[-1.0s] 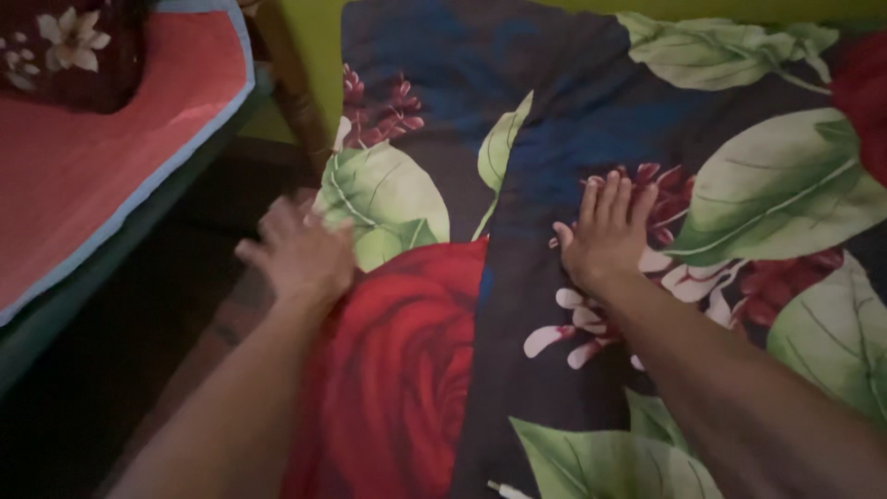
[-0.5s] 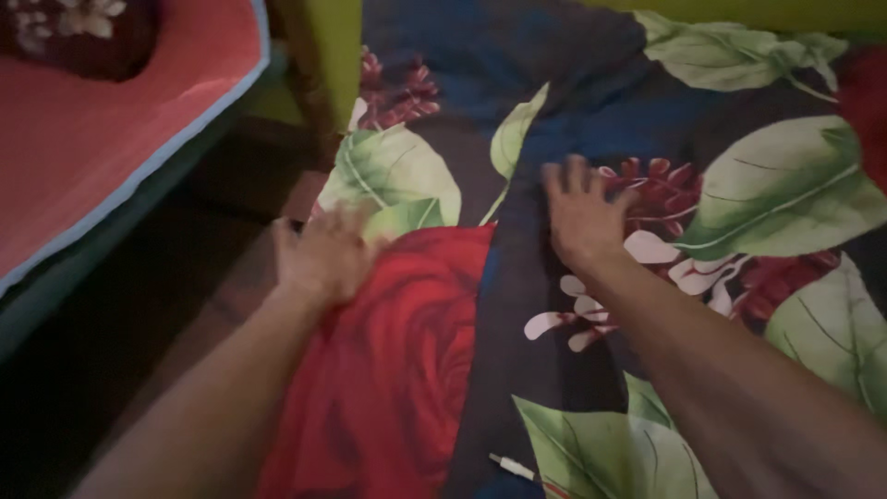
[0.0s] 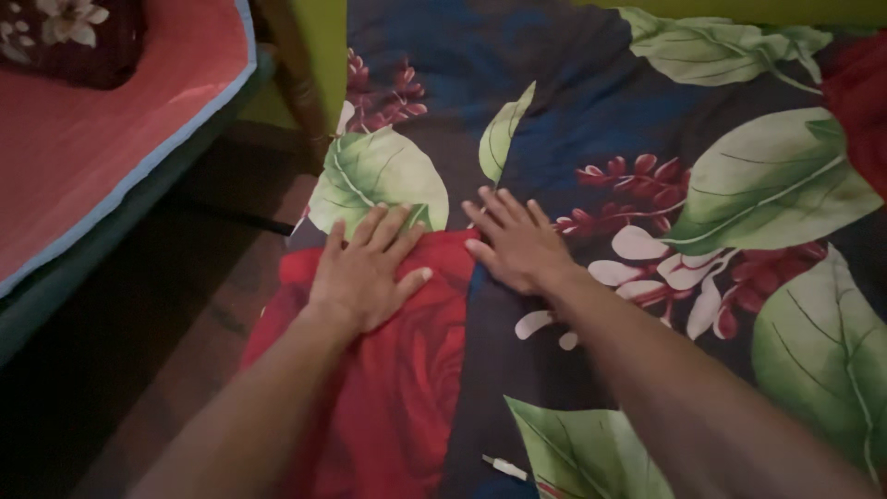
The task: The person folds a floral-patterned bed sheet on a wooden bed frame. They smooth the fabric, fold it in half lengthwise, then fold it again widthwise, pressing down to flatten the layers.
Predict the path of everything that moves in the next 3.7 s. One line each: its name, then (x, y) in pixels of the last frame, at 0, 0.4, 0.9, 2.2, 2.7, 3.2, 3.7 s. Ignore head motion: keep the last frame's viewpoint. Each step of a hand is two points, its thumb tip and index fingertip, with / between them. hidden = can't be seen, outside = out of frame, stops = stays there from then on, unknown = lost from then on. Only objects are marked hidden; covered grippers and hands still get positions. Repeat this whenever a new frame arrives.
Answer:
floral-patterned bed sheet: (585, 256) (572, 269) (569, 276) (569, 280) (588, 278) (601, 272) (597, 275)
left hand: (436, 273)/(433, 216) (437, 257)/(427, 217) (470, 246)/(445, 218) (460, 232)/(443, 186) (516, 201)/(487, 167) (573, 206)/(549, 167) (614, 205)/(603, 164)
right hand: (473, 242)/(472, 198) (506, 213)/(526, 173) (588, 192)/(622, 159) (499, 205)/(513, 165) (592, 178)/(611, 140) (662, 179)/(691, 138) (744, 184)/(775, 146)

